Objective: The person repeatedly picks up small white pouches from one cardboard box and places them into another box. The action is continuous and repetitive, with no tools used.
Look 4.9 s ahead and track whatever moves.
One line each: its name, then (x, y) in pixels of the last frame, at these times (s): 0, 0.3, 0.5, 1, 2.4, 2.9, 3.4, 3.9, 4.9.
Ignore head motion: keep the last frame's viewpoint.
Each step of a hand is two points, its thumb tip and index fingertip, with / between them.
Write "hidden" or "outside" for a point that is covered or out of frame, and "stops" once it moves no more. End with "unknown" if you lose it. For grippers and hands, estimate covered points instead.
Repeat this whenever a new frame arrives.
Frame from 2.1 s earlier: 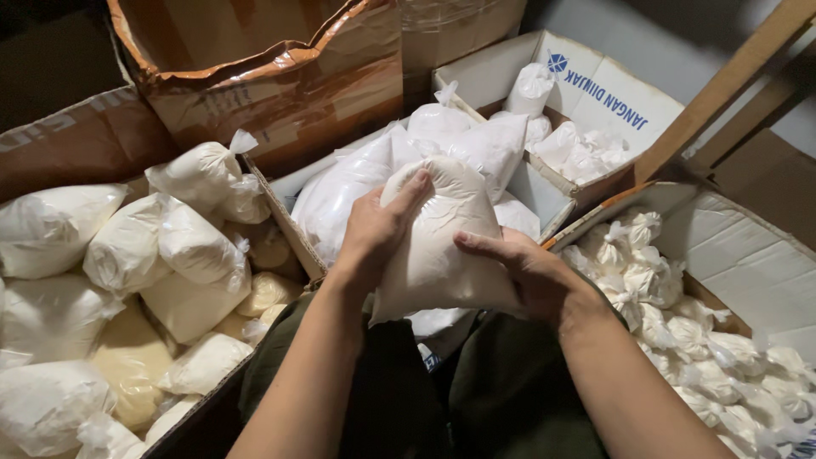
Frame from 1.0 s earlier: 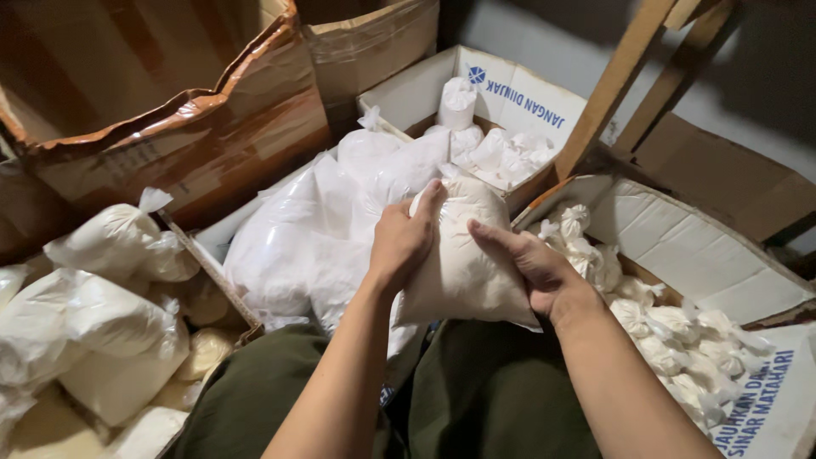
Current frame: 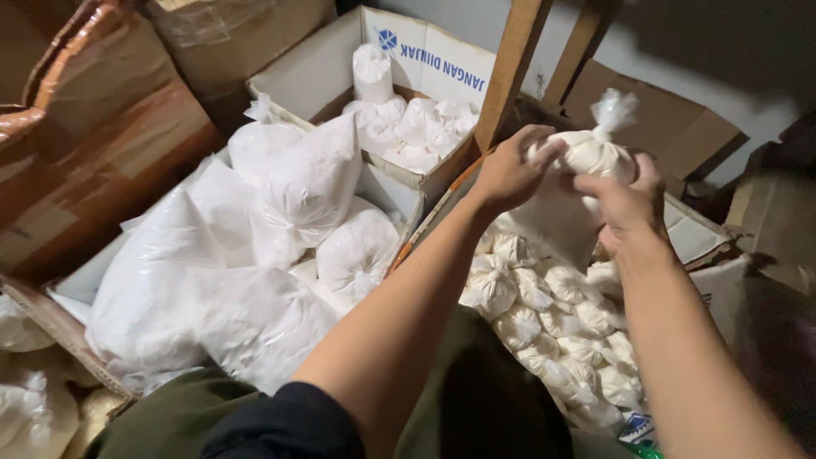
knotted plastic pouch of white powder: (574, 191) (582, 190) (574, 189) (543, 209) (536, 223) (539, 219) (539, 219) (539, 219) hidden
left hand: (560, 145)/(548, 131) (588, 187)/(588, 171) (585, 202)/(585, 194) (544, 229)/(545, 224) (507, 231)/(505, 223) (532, 252)/(524, 250) (523, 267)/(511, 259) (436, 265)/(434, 248) (114, 376)/(110, 343)
right hand: (579, 178)/(604, 150) (600, 186)/(617, 166) (581, 198)/(595, 186) (541, 216)/(552, 203) (544, 211)/(522, 232) (536, 238)/(521, 247) (526, 262)/(518, 263) (499, 283)/(499, 278) (284, 245)/(287, 232)

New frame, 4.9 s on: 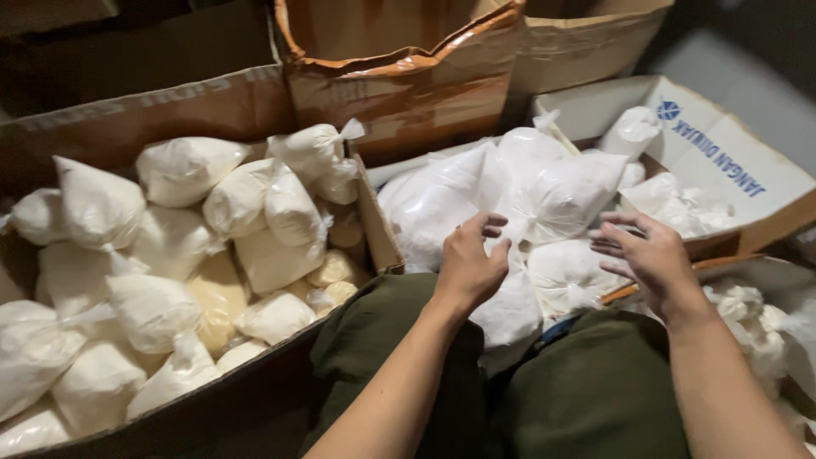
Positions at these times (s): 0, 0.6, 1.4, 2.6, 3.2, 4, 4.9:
knotted plastic pouch of white powder: (278, 259) (278, 259) (270, 251) (312, 272) (333, 252) (355, 239) (486, 250)
left hand: (504, 241)/(500, 222) (345, 233)/(339, 221) (284, 259)/(249, 263) (286, 267)/(294, 275) (301, 249)/(315, 266) (309, 223)/(348, 217) (461, 192)/(466, 205)
right hand: (608, 229)/(603, 222) (354, 210)/(352, 204) (293, 246)/(301, 247) (301, 240)/(332, 220) (319, 223)/(321, 202) (371, 195)/(390, 171) (591, 243)/(525, 226)

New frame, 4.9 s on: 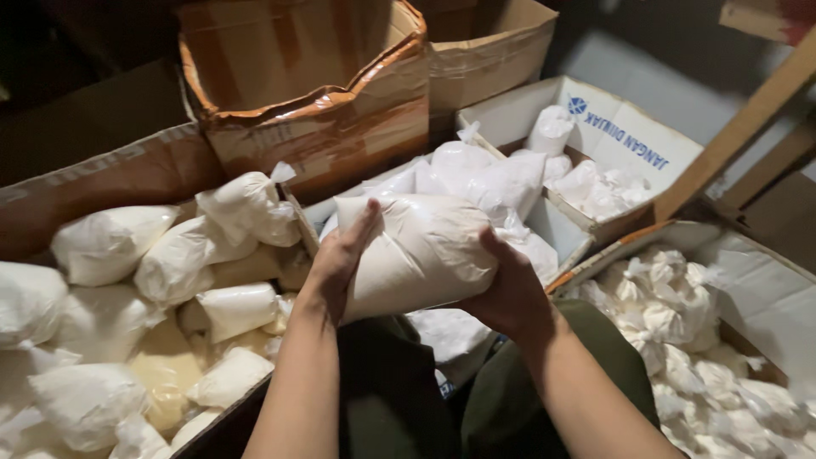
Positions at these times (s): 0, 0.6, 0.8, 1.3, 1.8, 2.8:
knotted plastic pouch of white powder: (414, 254) (515, 236) (550, 228) (677, 265) (658, 292) (594, 289)
left hand: (371, 203)/(387, 215) (461, 156)/(462, 177) (501, 154)/(504, 190) (642, 231)/(637, 228) (660, 259)/(665, 267) (610, 263)/(606, 252)
right hand: (493, 226)/(440, 223) (595, 241)/(547, 217) (626, 239)/(588, 207) (713, 250)/(686, 234) (682, 277)/(712, 269) (640, 278)/(608, 286)

